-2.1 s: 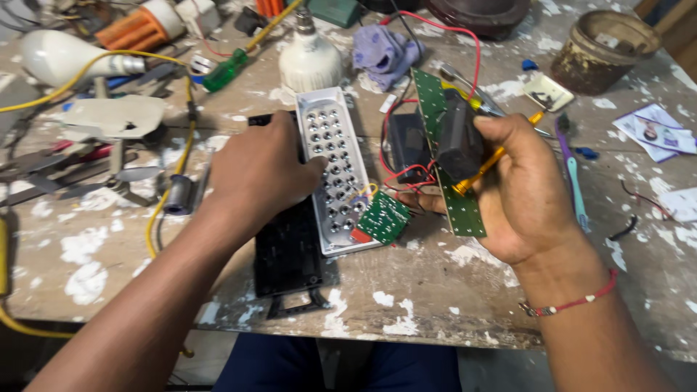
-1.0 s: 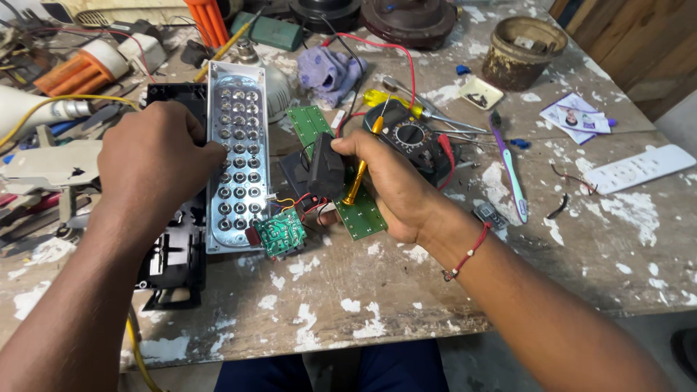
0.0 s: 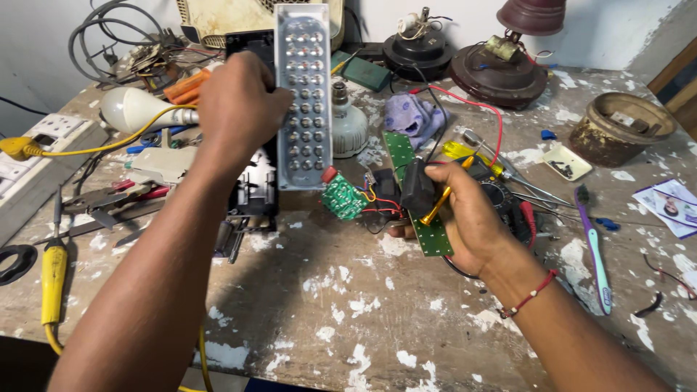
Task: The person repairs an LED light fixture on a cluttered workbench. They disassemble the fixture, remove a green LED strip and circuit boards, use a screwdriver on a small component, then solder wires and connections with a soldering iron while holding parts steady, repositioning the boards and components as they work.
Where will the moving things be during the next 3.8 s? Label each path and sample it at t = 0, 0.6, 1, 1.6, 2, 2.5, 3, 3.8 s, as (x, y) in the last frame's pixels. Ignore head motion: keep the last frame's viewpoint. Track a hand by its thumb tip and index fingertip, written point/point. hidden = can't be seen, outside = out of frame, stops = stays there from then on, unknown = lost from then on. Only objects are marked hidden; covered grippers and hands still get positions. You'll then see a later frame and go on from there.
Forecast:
white LED reflector panel: (303, 96) (315, 101) (317, 118) (318, 134) stops
black plastic lamp casing: (253, 163) (272, 165) (277, 174) (278, 207) (275, 158) stops
long green LED circuit strip: (417, 194) (422, 187) (417, 198) (411, 203) (416, 204) (410, 210) (399, 218) (398, 228)
small green circuit board: (344, 197) (356, 199) (392, 272) (386, 270) (388, 271) (373, 280) (354, 285) (346, 299)
black rounded battery pack: (418, 187) (429, 183) (431, 198) (416, 202) (419, 199) (409, 204) (389, 218) (386, 238)
dark rectangular wired battery: (387, 189) (390, 181) (385, 198) (379, 202) (384, 201) (375, 207) (358, 219) (357, 248)
gold precision screwdriver: (446, 193) (456, 191) (460, 201) (445, 207) (449, 207) (437, 212) (420, 221) (410, 239)
left hand: (282, 96)/(265, 91) (294, 100)/(279, 97) (294, 114)/(282, 114) (305, 131)/(281, 126) (366, 212)/(358, 200) (364, 270)/(363, 238) (354, 245)/(354, 244) (362, 226)/(342, 235)
right hand: (435, 170)/(411, 170) (449, 164)/(410, 168) (451, 179)/(425, 184) (436, 182)/(415, 189) (441, 182)/(420, 187) (429, 185)/(404, 195) (402, 197)/(387, 208) (401, 218)/(389, 226)

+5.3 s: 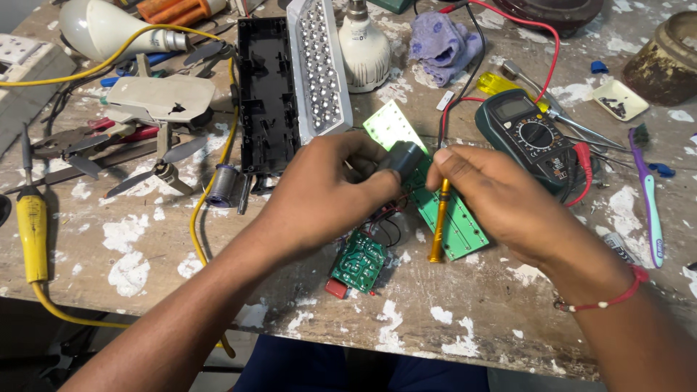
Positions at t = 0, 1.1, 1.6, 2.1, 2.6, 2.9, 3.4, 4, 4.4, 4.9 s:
long green LED circuit strip: (427, 185) (443, 211) (442, 213) (434, 222) (429, 225) stops
black rounded battery pack: (399, 166) (365, 170) (363, 174) (361, 174) (369, 172) stops
gold precision screwdriver: (442, 212) (490, 216) (481, 178) (479, 193) (516, 174) (546, 158) (523, 143) (503, 139) (499, 127) (454, 137)
left hand: (392, 182)/(385, 170) (359, 185)/(351, 157) (363, 198)/(351, 157) (371, 201)/(353, 155) (397, 155)/(375, 141) (470, 163)/(447, 170) (476, 193)/(448, 187) (432, 167)/(430, 162) (358, 134)/(352, 124) (369, 185)/(347, 150)
right hand: (443, 157)/(435, 193) (470, 147)/(461, 180) (432, 184)/(463, 197) (434, 197)/(472, 213) (485, 151)/(459, 148) (556, 117)/(514, 113) (541, 112)/(515, 106) (482, 137)/(454, 134) (473, 146)/(479, 121) (459, 146)/(456, 121)

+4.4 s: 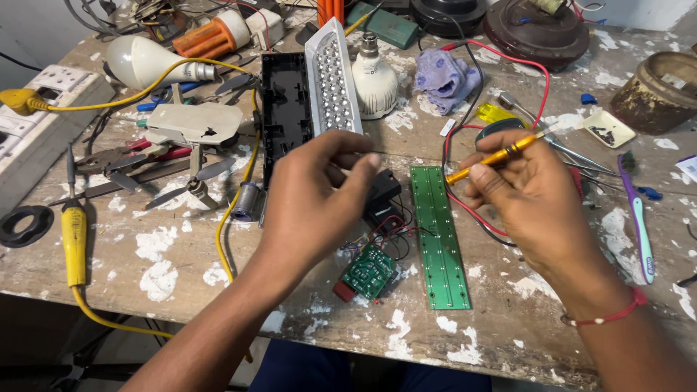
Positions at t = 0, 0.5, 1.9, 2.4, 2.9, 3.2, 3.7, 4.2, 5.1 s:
black rounded battery pack: (380, 187) (380, 187) (380, 187) (380, 187) (380, 187) (377, 190) (376, 195) (372, 190) (368, 197)
gold precision screwdriver: (495, 157) (458, 164) (403, 140) (402, 133) stops
left hand: (371, 160)/(365, 151) (380, 206)/(359, 173) (333, 171)/(324, 174) (329, 168)/(321, 172) (328, 165)/(321, 169) (364, 198)/(342, 177) (371, 219)/(354, 190) (359, 210)/(351, 178) (367, 226)/(357, 180)
right hand: (474, 171)/(479, 149) (461, 172)/(458, 149) (419, 150)/(401, 141) (417, 134)/(416, 122) (397, 135)/(399, 118) (391, 170)/(383, 150) (394, 180)/(386, 161) (389, 213)/(375, 168) (370, 215)/(367, 170)

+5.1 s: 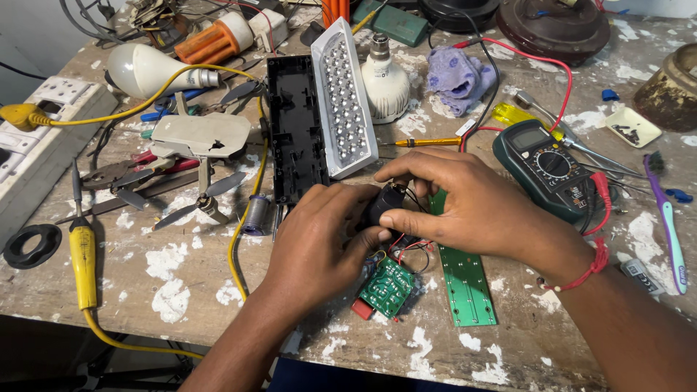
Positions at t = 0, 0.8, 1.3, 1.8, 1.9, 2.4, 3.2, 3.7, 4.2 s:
yellow soldering iron: (82, 254) (82, 254) (82, 254) (82, 254) (82, 254) (82, 254) (106, 233) (172, 242) (240, 198)
left hand: (383, 235)/(372, 188) (370, 235)/(369, 194) (372, 235)/(372, 195) (376, 234)/(370, 194) (376, 235)/(369, 194) (352, 208)/(343, 181) (129, 246)/(98, 250) (187, 270)/(186, 252) (258, 232)/(245, 216)
right hand: (386, 224)/(381, 178) (412, 199)/(398, 186) (416, 214)/(383, 194) (422, 208)/(399, 194) (423, 206)/(400, 194) (429, 173)/(416, 159) (251, 174)/(254, 167) (192, 264)/(197, 242) (243, 202)/(250, 219)

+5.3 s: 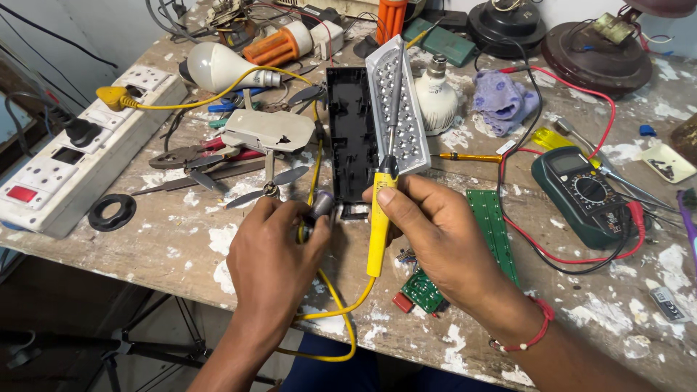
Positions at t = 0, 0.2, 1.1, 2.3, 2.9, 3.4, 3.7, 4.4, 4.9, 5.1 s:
yellow soldering iron: (383, 196) (385, 191) (407, 214) (394, 233) stops
purple solder wire spool: (318, 209) (308, 191) (294, 121) (267, 117) (267, 115) (263, 114) stops
left hand: (324, 221)/(303, 212) (307, 208)/(290, 192) (291, 121)/(286, 91) (265, 120)/(252, 86) (264, 120)/(253, 86) (265, 122)/(248, 85) (263, 123)/(245, 87) stops
right hand: (385, 196)/(366, 202) (386, 192)/(366, 191) (393, 228)/(415, 215) (384, 248)/(409, 235) stops

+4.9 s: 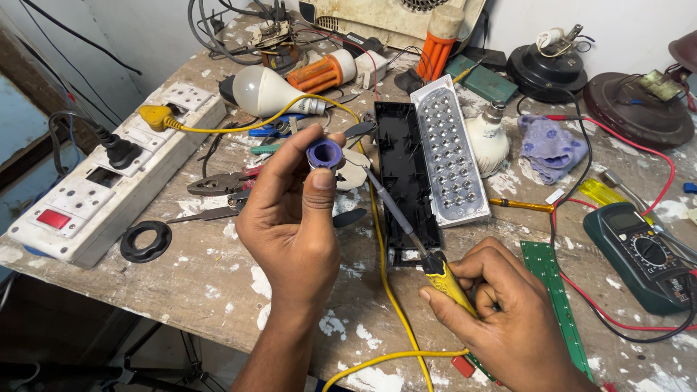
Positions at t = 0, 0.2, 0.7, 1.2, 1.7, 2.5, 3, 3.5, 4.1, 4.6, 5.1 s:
yellow soldering iron: (444, 283) (444, 284) (443, 282) (444, 283) (445, 283) (444, 284) (445, 284) (450, 283) (441, 282) (439, 262) (436, 246)
purple solder wire spool: (325, 157) (324, 157) (325, 157) (326, 155) (328, 156) (330, 157) (330, 157) (310, 158) (302, 155) (322, 160) (330, 190)
left hand: (328, 167)/(309, 129) (328, 168)/(310, 130) (327, 168)/(310, 131) (329, 165)/(312, 128) (330, 167)/(313, 130) (332, 169)/(315, 132) (332, 167)/(315, 130) (306, 160)/(293, 125) (294, 158)/(281, 127) (319, 161)/(300, 133) (327, 186)/(308, 160)
right hand: (430, 297)/(458, 283) (429, 296)/(459, 283) (430, 297)/(458, 284) (430, 297)/(458, 284) (431, 298)/(458, 285) (430, 297)/(459, 285) (431, 298)/(458, 285) (433, 294)/(459, 280) (423, 290)/(454, 279) (418, 272)/(447, 265) (420, 259)/(441, 253)

